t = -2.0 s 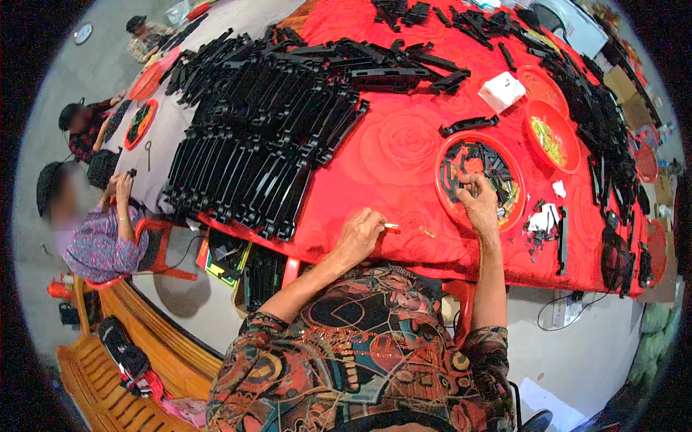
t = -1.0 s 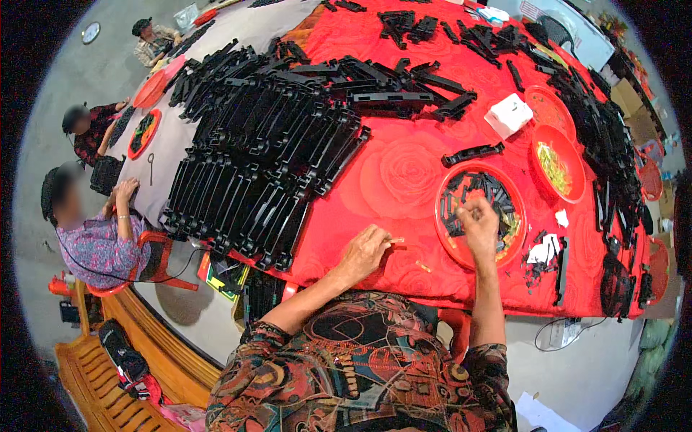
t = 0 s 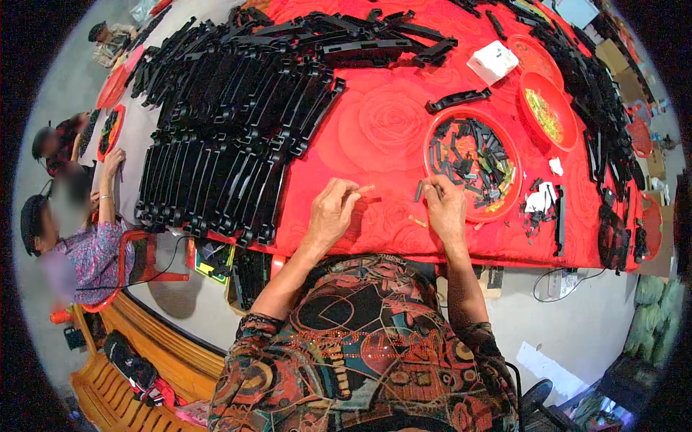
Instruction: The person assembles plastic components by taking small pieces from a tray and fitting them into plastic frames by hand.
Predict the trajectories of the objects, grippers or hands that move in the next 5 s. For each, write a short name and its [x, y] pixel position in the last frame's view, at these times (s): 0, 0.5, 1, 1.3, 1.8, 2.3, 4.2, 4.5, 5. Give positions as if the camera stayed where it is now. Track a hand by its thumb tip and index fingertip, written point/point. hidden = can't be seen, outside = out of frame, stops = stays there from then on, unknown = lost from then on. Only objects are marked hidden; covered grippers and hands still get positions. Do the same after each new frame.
small orange-yellow strip: [365, 189] [403, 214] [462, 212] [469, 200] [468, 212] [467, 211] [367, 179] [351, 183] [357, 185]
small black plastic strip: [418, 191] [418, 191] [416, 190] [406, 174] hidden hidden hidden hidden hidden
left hand: [355, 193]/[352, 188] [397, 220]/[395, 211] [409, 192]/[404, 185] [396, 179]/[393, 177] [447, 189]/[444, 181] [448, 207]/[445, 189] [344, 185]/[344, 179] [342, 189]/[340, 173] [345, 189]/[343, 185]
right hand: [426, 186]/[427, 185] [407, 213]/[405, 211] [467, 205]/[469, 204] [474, 197]/[476, 194] [474, 205]/[478, 200] [472, 205]/[475, 201] [379, 177]/[385, 174] [380, 177]/[384, 174] [378, 185]/[379, 180]

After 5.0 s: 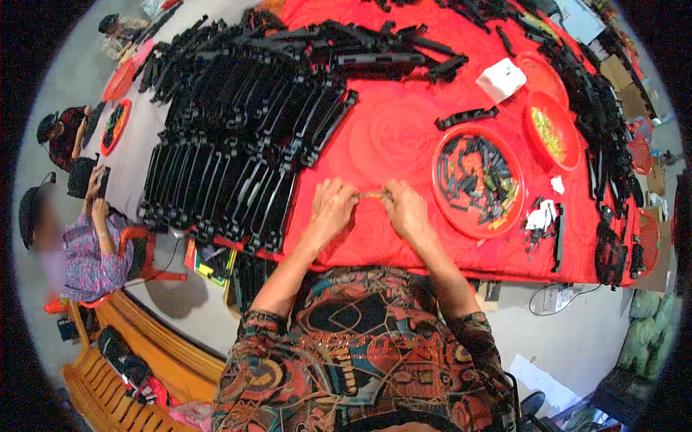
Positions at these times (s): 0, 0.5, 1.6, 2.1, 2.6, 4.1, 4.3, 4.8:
long black plastic frame: [466, 117] [466, 117] [466, 117] [465, 108] [401, 174] [386, 207] stops
small orange-yellow strip: [370, 195] [406, 202] [435, 210] [444, 218] [440, 211] [384, 211] [387, 212] hidden
thin metal hand tool: [383, 193] hidden [455, 225] [462, 234] [465, 223] [402, 219] [393, 217] [412, 212]
left hand: [357, 198]/[355, 194] [395, 205]/[392, 201] [433, 175]/[426, 170] [455, 113]/[444, 109] [380, 172]/[386, 174] [367, 216]/[372, 208] [372, 218]/[380, 209] [371, 220]/[382, 211]
right hand: [390, 196]/[391, 191] [462, 188]/[468, 184] [441, 219]/[446, 216] [451, 223]/[454, 221] [452, 211]/[452, 208] [395, 212]/[397, 209] [393, 220]/[394, 212] [433, 195]/[432, 174]

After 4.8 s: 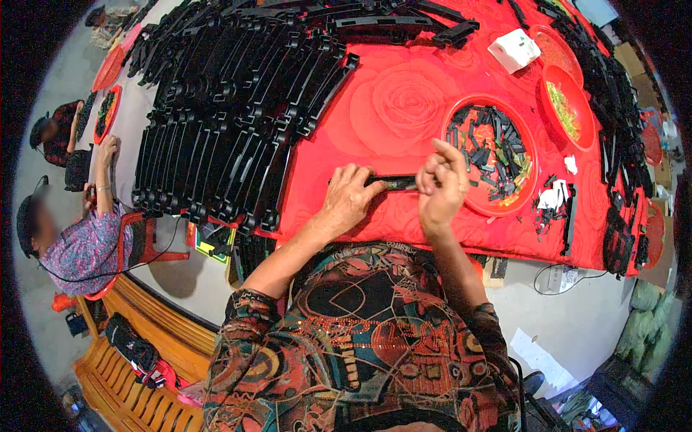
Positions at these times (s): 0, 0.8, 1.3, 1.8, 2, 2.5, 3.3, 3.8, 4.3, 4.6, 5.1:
long black plastic frame: [390, 183] [384, 181] [386, 180] [406, 189] [409, 192] [401, 186] [405, 183] [402, 181] [380, 172] stops
thin metal hand tool: [414, 186] [401, 188] [418, 227] [411, 225] [414, 227] hidden hidden [395, 222] [428, 200] [398, 173] [390, 173]
left hand: [371, 194]/[382, 185] [380, 199]/[389, 185] [378, 193]/[389, 180] [395, 215]/[401, 198] [395, 215]/[389, 190] [389, 207]/[390, 185] [393, 207]/[395, 184] [388, 198]/[387, 185] [373, 169]/[375, 161] [377, 171]/[378, 163] [378, 173]/[376, 165]
right hand: [438, 168]/[436, 144] [411, 170]/[403, 167] [428, 187]/[426, 185] [413, 183]/[417, 176] [416, 183]/[418, 178] [409, 187]/[409, 178] [406, 189]/[411, 178] [397, 185]/[404, 176] [452, 170]/[438, 162] [443, 148]/[428, 143] [418, 146]/[408, 143]

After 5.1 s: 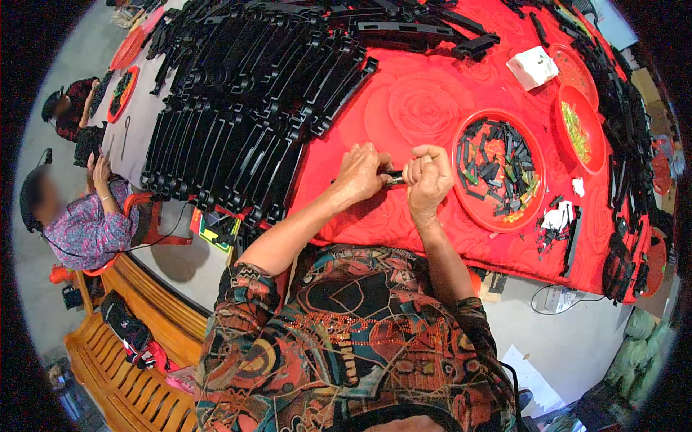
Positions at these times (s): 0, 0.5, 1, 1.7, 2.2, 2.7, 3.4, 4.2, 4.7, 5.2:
long black plastic frame: [389, 177] [389, 177] [391, 177] [387, 177] [391, 174] [395, 164] [396, 176] [389, 184] stops
thin metal hand tool: [398, 179] [396, 180] [402, 178] [385, 179] [379, 174] [468, 211] [460, 213] hidden hidden hidden
left hand: [386, 178]/[384, 170] [389, 179]/[386, 170] [384, 180]/[384, 167] [369, 191]/[377, 182] [365, 189]/[377, 179] [371, 184]/[375, 177] [382, 190]/[386, 184] [370, 190]/[376, 185] stops
right hand: [427, 155]/[418, 151] [418, 157]/[405, 155] [434, 152]/[424, 147] [406, 160]/[394, 157] [392, 160]/[382, 156] [494, 188]/[498, 176] [450, 203]/[450, 197] [498, 190]/[496, 189] [488, 171]/[496, 161] [502, 172]/[509, 168]

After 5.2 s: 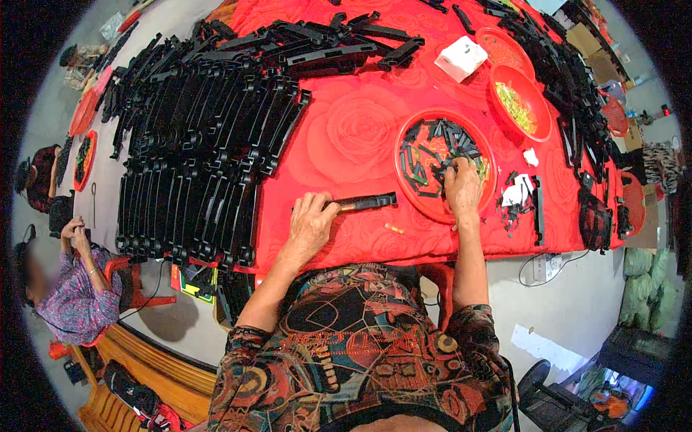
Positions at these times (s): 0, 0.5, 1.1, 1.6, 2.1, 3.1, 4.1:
long black plastic frame: [347, 204] [348, 205] [347, 205] [346, 204] [343, 206] [343, 206] [334, 212]
small black plastic strip: hidden hidden hidden [420, 178] [362, 218] [367, 243] [337, 211]
left hand: [331, 214]/[334, 208] [331, 214]/[335, 209] [330, 215]/[334, 210] [347, 218]/[340, 203] [357, 223]/[357, 221] [357, 246]/[355, 246] [321, 215]/[317, 206]
right hand: [451, 167]/[457, 161] [453, 141]/[459, 141] [456, 152]/[461, 154] [414, 184]/[420, 183] [366, 221]/[372, 218] [376, 238]/[383, 242] [356, 205]/[369, 208]

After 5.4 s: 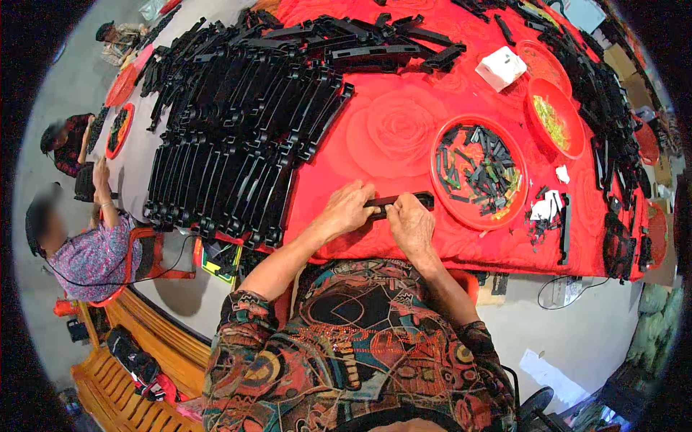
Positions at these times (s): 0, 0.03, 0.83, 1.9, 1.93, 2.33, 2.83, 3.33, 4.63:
thin metal hand tool: hidden hidden [430, 205] [402, 201] [402, 201] [401, 201] [398, 199] [398, 198] [380, 201]
left hand: [374, 209]/[367, 197] [374, 209]/[367, 197] [376, 200]/[375, 191] [385, 202]/[377, 195] [386, 202]/[378, 195] [388, 204]/[378, 198] [388, 204]/[378, 196] [386, 203]/[377, 195] [369, 197]/[365, 191]
right hand: [390, 207]/[400, 208] [390, 207]/[400, 208] [464, 173]/[451, 171] [434, 171]/[428, 168] [435, 171]/[428, 168] [438, 173]/[431, 169] [435, 172]/[427, 171] [430, 172]/[422, 168] [400, 176]/[392, 173]

